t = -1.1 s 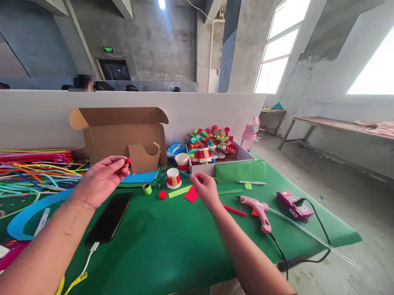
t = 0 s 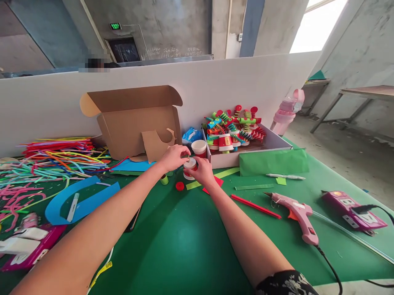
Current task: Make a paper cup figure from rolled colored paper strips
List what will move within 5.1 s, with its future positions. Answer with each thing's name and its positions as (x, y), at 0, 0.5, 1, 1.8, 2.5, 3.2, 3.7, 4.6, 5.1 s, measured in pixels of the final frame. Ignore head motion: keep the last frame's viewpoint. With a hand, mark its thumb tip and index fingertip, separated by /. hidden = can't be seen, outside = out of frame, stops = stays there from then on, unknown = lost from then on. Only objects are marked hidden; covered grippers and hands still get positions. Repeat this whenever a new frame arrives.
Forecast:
left hand: (187, 159)/(190, 157) (188, 159)/(190, 157) (189, 160)/(191, 158) (188, 161)/(191, 160) (177, 159)/(179, 150) (195, 223)/(190, 238) (197, 205)/(196, 211) (221, 202)/(218, 213) (225, 206)/(221, 215)
right hand: (184, 169)/(189, 159) (184, 169)/(189, 160) (184, 170)/(189, 160) (185, 169)/(189, 160) (184, 169)/(191, 153) (211, 191)/(215, 204) (204, 209)/(208, 216) (205, 208)/(202, 197) (206, 206)/(202, 201)

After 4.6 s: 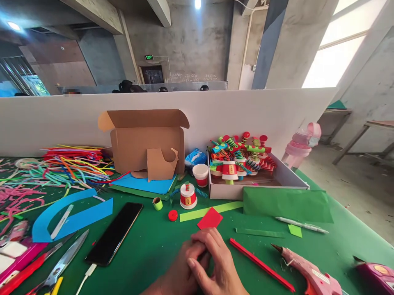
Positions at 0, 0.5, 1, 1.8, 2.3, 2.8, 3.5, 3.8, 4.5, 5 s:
left hand: (213, 252)/(208, 265) (216, 260)/(211, 270) (209, 250)/(204, 263) (176, 181)/(187, 182) (176, 186)/(189, 187) (178, 188)/(189, 191) (179, 188)/(188, 192) (179, 189)/(189, 192) (178, 181)/(186, 176) (185, 186)/(192, 179)
right hand: (190, 259)/(190, 242) (192, 256)/(190, 247) (204, 248)/(203, 231) (203, 236)/(198, 242) (202, 239)/(196, 244) stops

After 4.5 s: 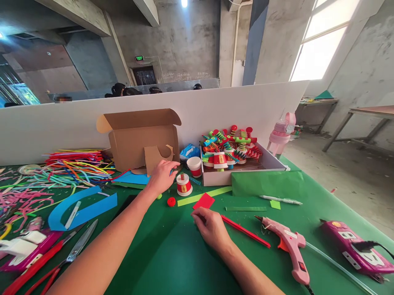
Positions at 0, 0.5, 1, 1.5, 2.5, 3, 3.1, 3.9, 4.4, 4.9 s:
red and white paper cup figure with coiled arms: (184, 185) (184, 185) (184, 183) (199, 213) (197, 222) (202, 210) (201, 200) (185, 186) stops
small red and green paper coil: (182, 176) (182, 175) (182, 174) (202, 204) (199, 210) (206, 197) (203, 189) (184, 177) stops
left hand: (174, 171)/(181, 166) (180, 175)/(187, 169) (180, 175)/(189, 169) (203, 203)/(208, 196) (200, 204)/(203, 195) (169, 235)/(176, 223) (164, 254)/(174, 244) (161, 270)/(177, 262) (164, 204)/(167, 209) (162, 188)/(164, 191)
right hand: (195, 216)/(191, 221) (195, 215)/(192, 220) (203, 203)/(206, 191) (191, 218)/(198, 199) (188, 222)/(196, 208) (200, 205)/(204, 193) (195, 199)/(201, 185) (182, 183)/(186, 174) (161, 249)/(176, 263) (161, 252)/(175, 264)

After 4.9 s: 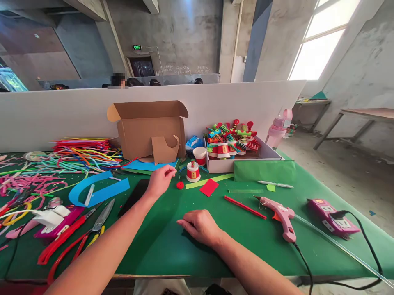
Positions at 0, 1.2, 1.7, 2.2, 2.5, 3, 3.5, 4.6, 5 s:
red and white paper cup figure with coiled arms: (193, 172) (193, 172) (193, 172) (193, 172) (193, 172) (193, 172) (194, 173) (174, 168) (188, 166)
small red and green paper coil: (193, 163) (193, 163) (193, 163) (193, 163) (193, 163) (193, 163) (193, 164) (167, 160) (184, 157)
light green paper roll: (167, 179) (167, 179) (167, 179) (167, 179) (167, 179) (181, 183) (208, 178) (203, 183) (207, 181)
right hand: (177, 222)/(189, 231) (180, 215)/(189, 223) (183, 210)/(186, 213) (180, 215)/(177, 214) (192, 189)/(186, 181) (191, 190)/(192, 176) (204, 178)/(205, 177) (200, 186)/(203, 180) (204, 182)/(206, 178)

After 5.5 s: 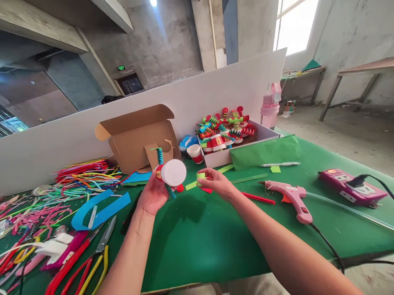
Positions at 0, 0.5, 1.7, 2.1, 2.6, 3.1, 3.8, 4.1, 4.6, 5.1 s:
pink hot glue gun: (293, 194) (293, 194) (293, 194) (294, 197) (253, 202) (209, 189) (204, 191) stops
red and white paper cup figure with coiled arms: (171, 173) (167, 184) (167, 186) (170, 186) (168, 183) stops
light green paper roll: (201, 178) (218, 208) (215, 217) stops
left hand: (157, 167)/(165, 164) (152, 180)/(158, 173) (152, 182)/(157, 174) (154, 181)/(160, 174) (152, 180)/(158, 171) (151, 179)/(159, 173) (154, 179)/(159, 171) stops
right hand: (196, 181)/(198, 174) (216, 209)/(217, 202) outside (291, 205)/(306, 217) (255, 214)/(252, 218) (194, 206)/(198, 205) (191, 209)/(195, 206) stops

